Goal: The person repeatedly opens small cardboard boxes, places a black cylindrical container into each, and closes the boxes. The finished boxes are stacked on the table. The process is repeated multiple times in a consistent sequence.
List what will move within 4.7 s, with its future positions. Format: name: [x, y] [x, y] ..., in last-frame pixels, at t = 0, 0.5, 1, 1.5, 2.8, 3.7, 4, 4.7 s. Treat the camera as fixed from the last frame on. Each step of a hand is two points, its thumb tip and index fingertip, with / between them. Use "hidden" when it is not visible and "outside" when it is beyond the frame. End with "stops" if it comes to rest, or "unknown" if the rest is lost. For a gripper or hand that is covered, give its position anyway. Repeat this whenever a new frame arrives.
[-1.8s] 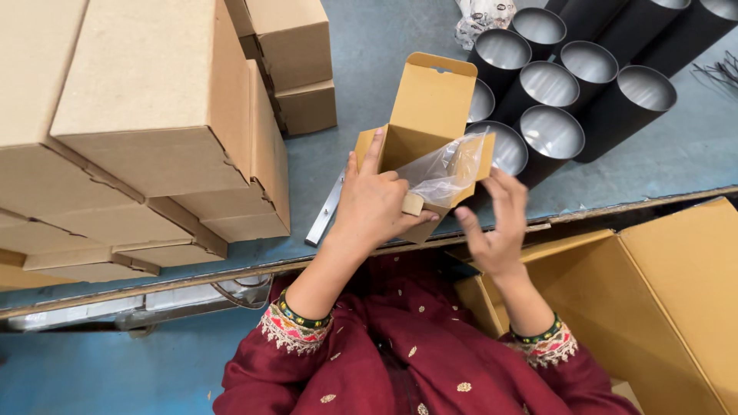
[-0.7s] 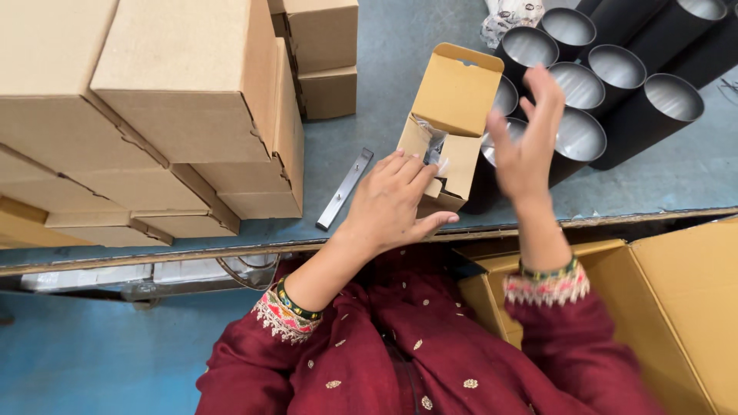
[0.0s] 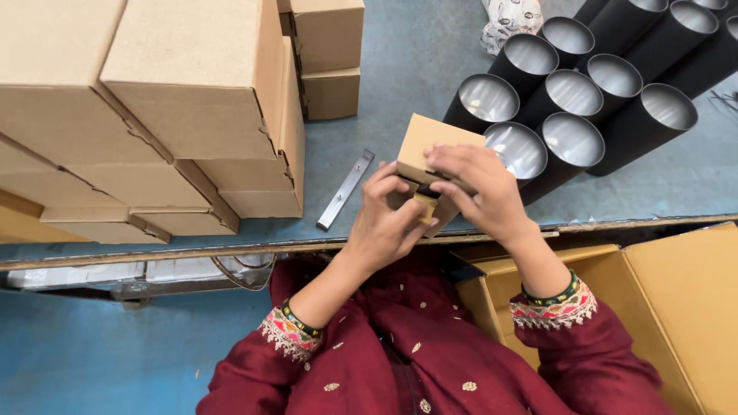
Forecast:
small cardboard box: [436, 167] [439, 170] [438, 171] [434, 170] [438, 172] outside outside hidden
left hand: [434, 220]/[419, 208] [428, 205]/[417, 192] [428, 193]/[404, 172] [396, 183]/[382, 166] [395, 219]/[390, 209] [400, 211]/[395, 208] [393, 215]/[390, 213] [330, 215]/[325, 213]
right hand: [435, 182]/[435, 156] [439, 183]/[429, 178] [425, 211]/[429, 181] [428, 190]/[421, 134] [446, 192]/[460, 165] outside [348, 11]/outside [563, 372]/[581, 374]

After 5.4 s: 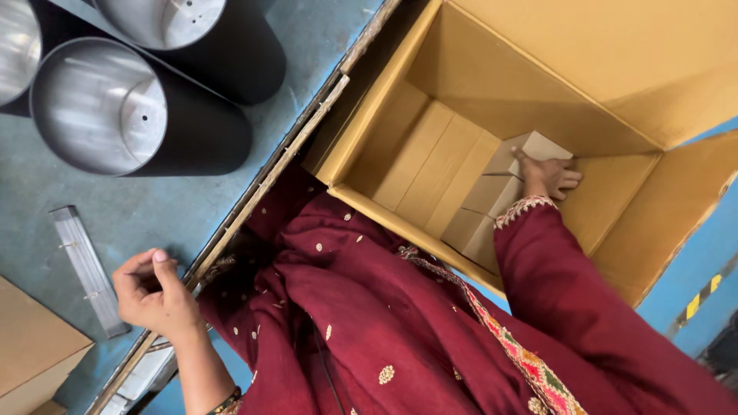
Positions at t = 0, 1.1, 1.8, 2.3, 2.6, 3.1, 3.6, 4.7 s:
small cardboard box: [530, 164] [545, 114] [233, 278] [161, 202] [140, 231] [148, 216] [162, 216] [136, 217]
left hand: [160, 250]/[158, 258] [223, 197]/[217, 198] [332, 258]/[195, 237] [315, 179]/[221, 197] [233, 217]/[117, 195] [226, 201]/[144, 185] [176, 199]/[137, 198] [145, 228]/[119, 245]
right hand: [513, 149]/[577, 165] [547, 90]/[620, 86] [360, 212]/[153, 175] [192, 206]/[33, 140] [217, 226]/[15, 158] [212, 233]/[16, 184] [209, 233]/[108, 194] [108, 249]/[33, 209]

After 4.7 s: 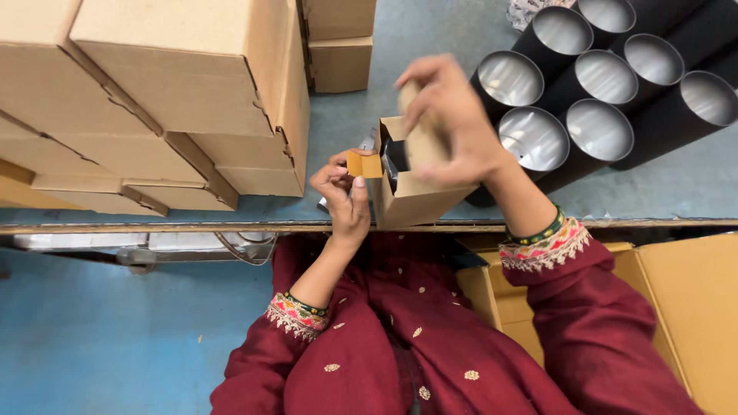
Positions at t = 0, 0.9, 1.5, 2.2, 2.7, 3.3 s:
small cardboard box: [421, 173] [414, 172] [410, 173] [415, 170] [384, 166] [369, 143]
black cylindrical container: [522, 152] [522, 152] [500, 88] [503, 79] stops
left hand: [361, 176]/[341, 169] [357, 183]/[332, 161] [355, 182]/[323, 151] [389, 147]/[397, 112] [351, 97]/[360, 91] [305, 110]/[316, 104]
right hand: [413, 172]/[407, 125] [471, 202]/[501, 184] [465, 137]/[485, 102] [414, 177]/[434, 139] [391, 199]/[399, 145] [418, 197]/[425, 155]

